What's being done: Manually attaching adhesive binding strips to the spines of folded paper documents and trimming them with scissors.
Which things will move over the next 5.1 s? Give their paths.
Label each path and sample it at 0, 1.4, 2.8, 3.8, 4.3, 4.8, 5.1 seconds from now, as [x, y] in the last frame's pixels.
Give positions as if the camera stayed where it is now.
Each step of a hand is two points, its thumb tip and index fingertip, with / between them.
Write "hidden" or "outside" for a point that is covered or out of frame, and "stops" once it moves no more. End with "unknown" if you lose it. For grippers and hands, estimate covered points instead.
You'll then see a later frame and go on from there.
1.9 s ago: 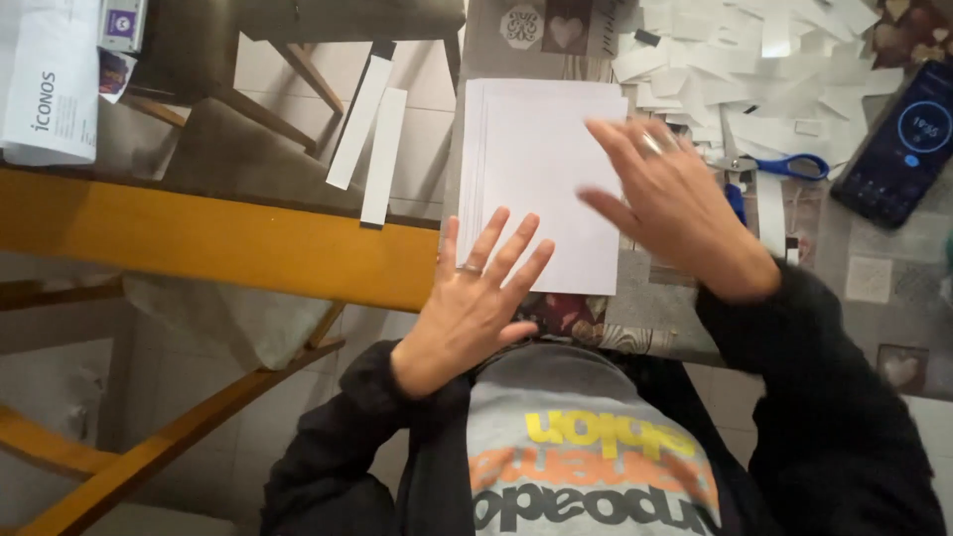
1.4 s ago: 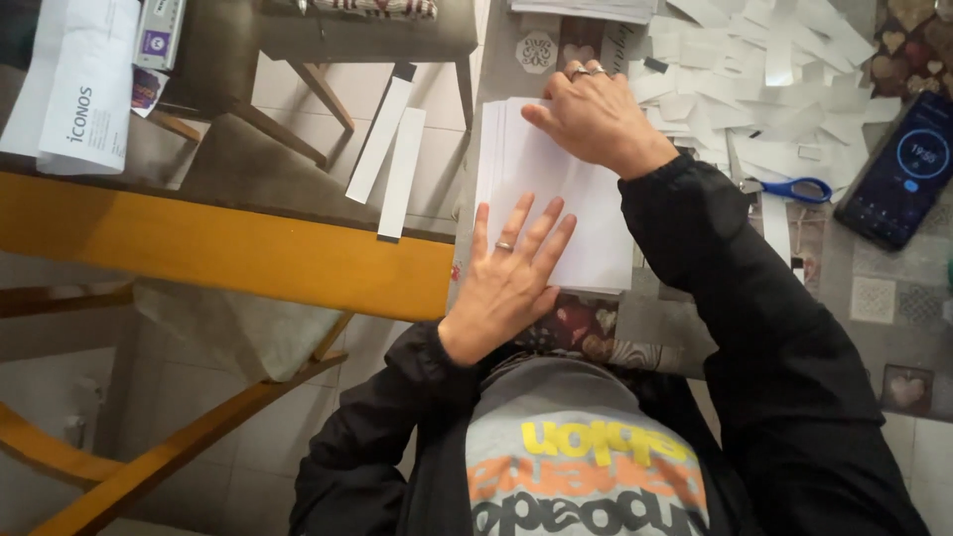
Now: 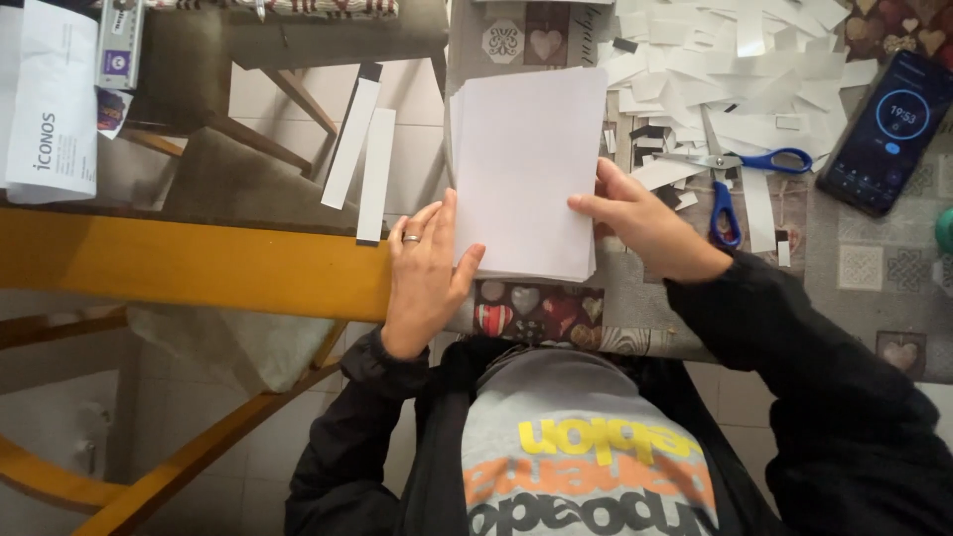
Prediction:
stack of folded white papers: [527, 176] [567, 199] stops
folded white paper document: [530, 174] [567, 199] stops
black adhesive binding strip: [375, 176] [375, 176] [405, 158] [491, 194] [545, 216] [575, 164] [569, 162]
black adhesive binding strip: hidden hidden hidden [423, 147] [410, 162] stops
white-backed binding strip with black ends: [350, 137] [350, 137] [413, 130] [411, 133] [397, 165] stops
left hand: [482, 246]/[450, 192] [514, 212]/[489, 174] [406, 175]/[393, 183] [422, 177]/[415, 183] [537, 226]/[550, 208] [481, 192]/[482, 150] [512, 205]/[498, 144]
right hand: [570, 197]/[558, 172] [613, 236]/[638, 174] [639, 265]/[656, 214] [591, 255]/[576, 219] [613, 221]/[592, 196] [637, 168]/[619, 147] [625, 167]/[611, 141]

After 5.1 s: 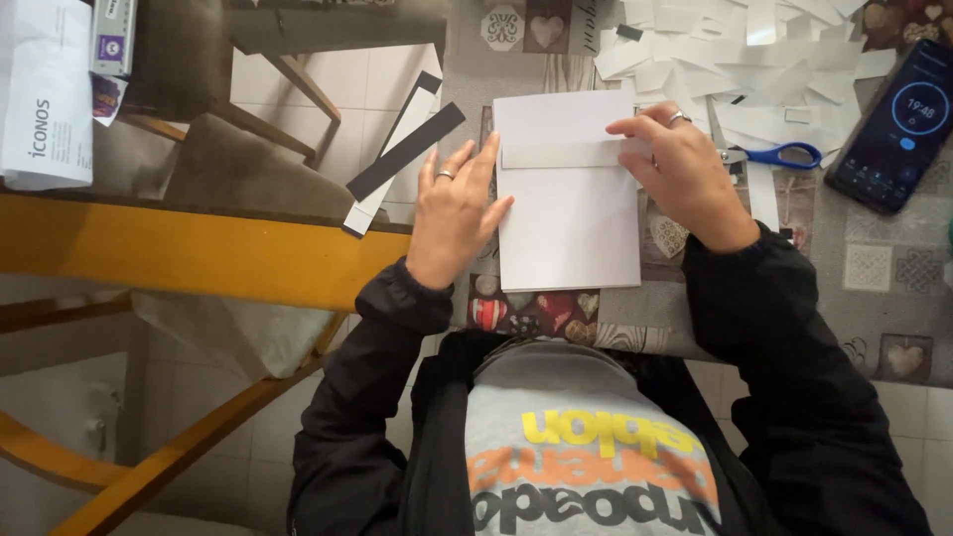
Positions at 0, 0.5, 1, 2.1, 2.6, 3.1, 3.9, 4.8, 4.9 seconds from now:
black adhesive binding strip: [567, 155] [569, 155] [570, 155] [571, 157] [570, 157] [570, 154] [614, 156] [627, 150] [631, 148]
blue-handled scissors: [733, 155] [733, 155] [733, 155] [733, 155] [733, 155] [733, 155] [733, 155] [781, 173] [788, 177]
left hand: [508, 198]/[494, 136] [507, 203]/[515, 167] [509, 201]/[505, 162] [506, 206]/[514, 158] [506, 199]/[519, 169] [506, 200]/[519, 164] [603, 163]/[601, 162] [622, 151]/[602, 159] [627, 149]/[607, 158]
right hand: [625, 161]/[611, 133] [637, 156]/[639, 121] [652, 158]/[644, 129] [649, 155]/[643, 119] [643, 150]/[643, 107] [645, 146]/[645, 108] [727, 211]/[793, 151] [776, 224]/[840, 188] [779, 228]/[842, 190]

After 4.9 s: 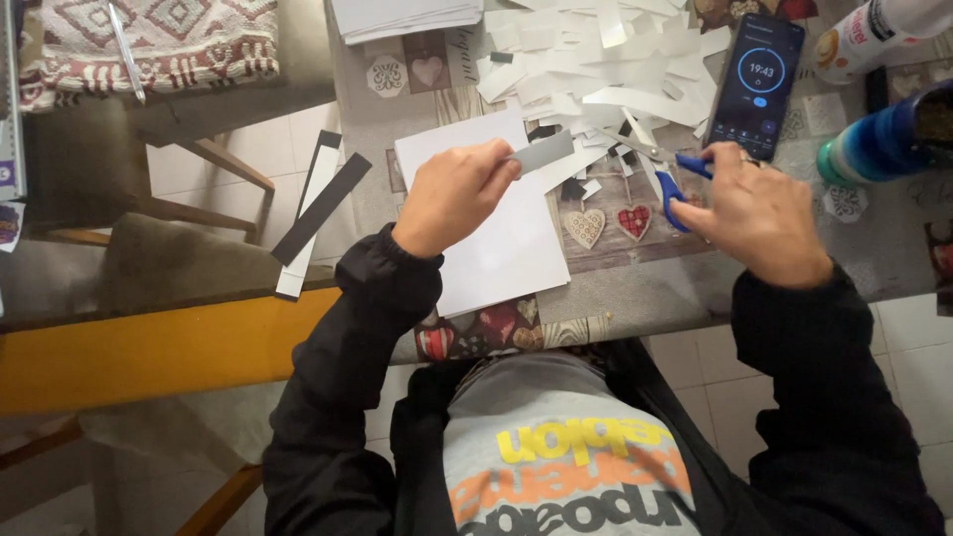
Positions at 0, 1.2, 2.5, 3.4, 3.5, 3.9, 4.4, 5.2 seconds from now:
black adhesive binding strip: [515, 161] [578, 146] [543, 161] [554, 226] [547, 219] [546, 224] stops
blue-handled scissors: [655, 156] [628, 193] [647, 134] [638, 137] stops
left hand: [514, 162]/[500, 174] [576, 151]/[554, 170] [546, 162]/[527, 183] [563, 249]/[566, 244] [557, 243]/[564, 230] [553, 267]/[546, 205] [559, 287]/[542, 223] [560, 288]/[548, 223]
right hand: [669, 201]/[712, 156] [601, 248]/[607, 233] [672, 193]/[686, 147] [564, 220]/[558, 216] [563, 224]/[563, 215] [547, 234]/[553, 223] stops

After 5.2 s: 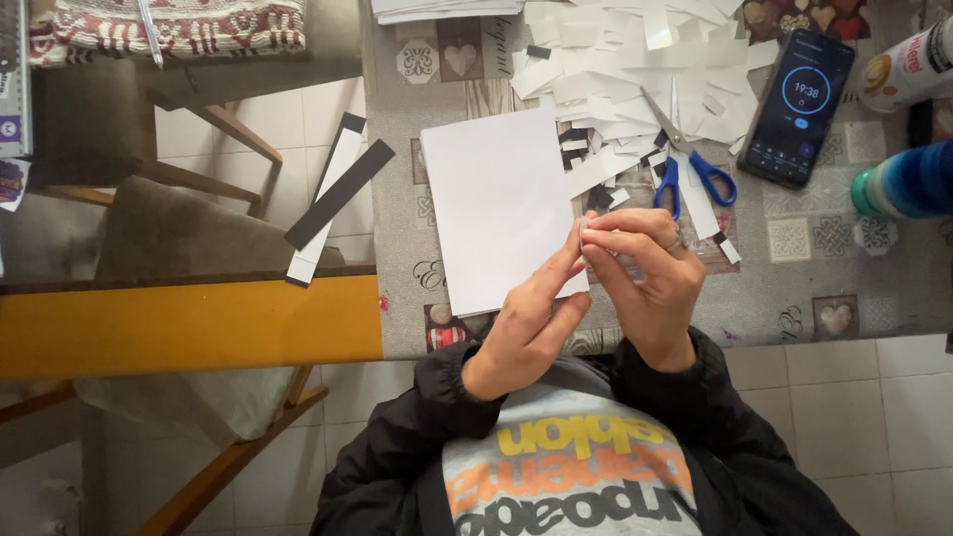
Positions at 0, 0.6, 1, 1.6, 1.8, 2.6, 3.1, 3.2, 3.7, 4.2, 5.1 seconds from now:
black adhesive binding strip: [582, 234] [582, 235] [584, 235] [586, 235] [586, 235] [594, 244] [582, 267] [583, 262] [533, 218] [537, 267] [471, 198]
white backing liner: hidden hidden hidden hidden hidden hidden [600, 244] [599, 240] [709, 6] [686, 38] hidden
left hand: [587, 294]/[582, 225] [586, 294]/[582, 224] [589, 295]/[587, 222] [586, 297]/[587, 226] [585, 298]/[585, 226] [587, 296]/[592, 228] [578, 280]/[583, 249] [571, 272]/[576, 259] [485, 234]/[486, 230] [475, 242]/[491, 237] [433, 198]/[449, 189]
right hand: [579, 239]/[584, 230] [580, 242]/[586, 230] [587, 238]/[590, 233] [590, 239]/[592, 231] [586, 241]/[591, 229] [599, 236]/[599, 237] [593, 264]/[593, 268] [610, 250]/[608, 254] outside [587, 177]/[550, 174] [538, 204]/[507, 180]

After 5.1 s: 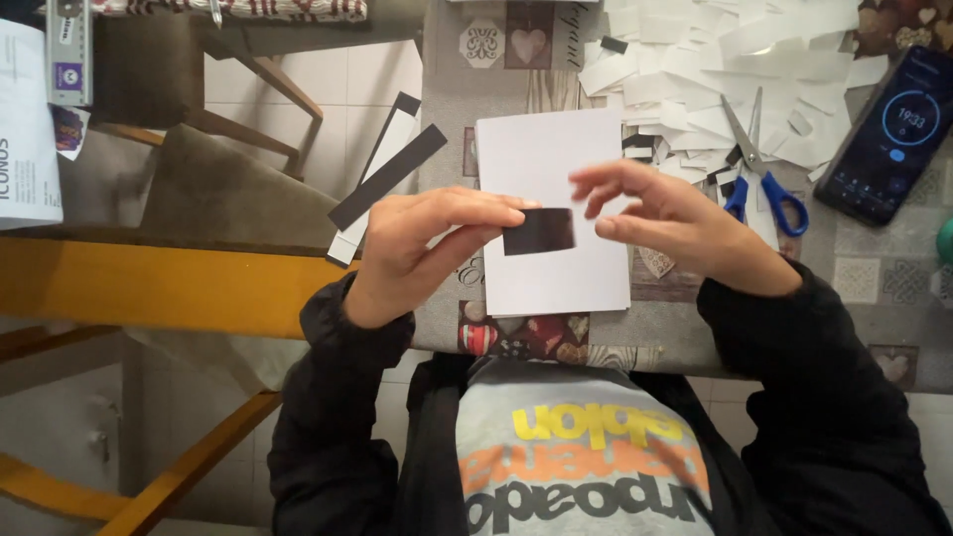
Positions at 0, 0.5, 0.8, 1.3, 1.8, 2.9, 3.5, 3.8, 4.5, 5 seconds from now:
black adhesive binding strip: [539, 231] [558, 181] [560, 179] [553, 175] stops
left hand: [498, 224]/[517, 220] [486, 171]/[493, 161] [492, 169]/[488, 175] [489, 156]/[488, 148] [491, 152]/[488, 164] [492, 159]/[487, 165] stops
right hand: [598, 227]/[568, 195] [634, 179]/[624, 176] [632, 172]/[624, 168] [620, 153]/[625, 163] [618, 153]/[632, 165] [610, 157]/[623, 166] [612, 159]/[622, 167] [611, 164]/[622, 163] stops

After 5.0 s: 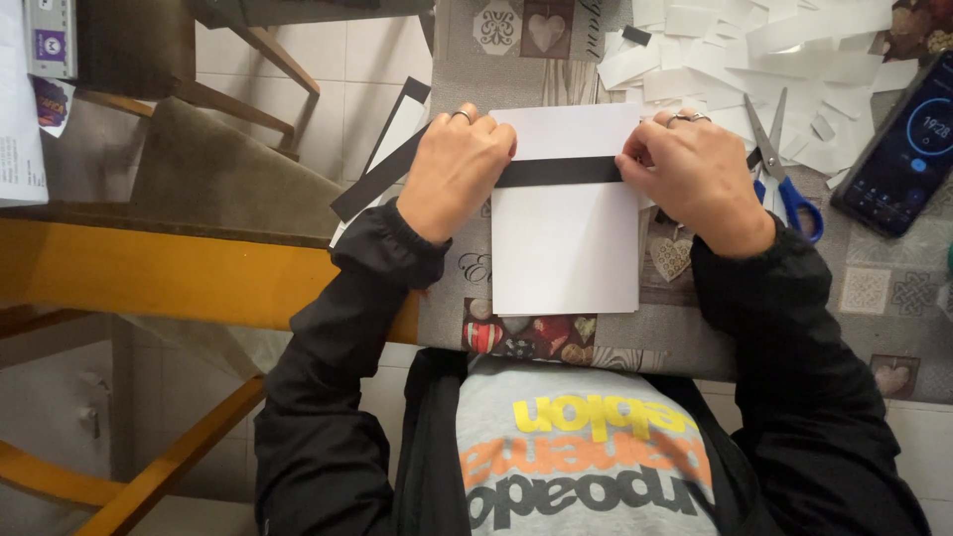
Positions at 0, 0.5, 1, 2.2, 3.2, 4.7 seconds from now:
folded white paper document: [564, 210] [564, 210] [564, 210] [570, 221] outside outside
black adhesive binding strip: [381, 177] [381, 177] [381, 177] [381, 177] [360, 188] [476, 214]
left hand: [500, 154]/[496, 156] [479, 157]/[477, 149] [544, 236]/[544, 181] [515, 230]/[491, 182] [439, 216]/[431, 178] [455, 211]/[439, 190]
right hand: [621, 163]/[639, 163] [628, 166]/[663, 158] [535, 269]/[556, 185] [573, 321]/[570, 272] outside [550, 185]/[563, 183]

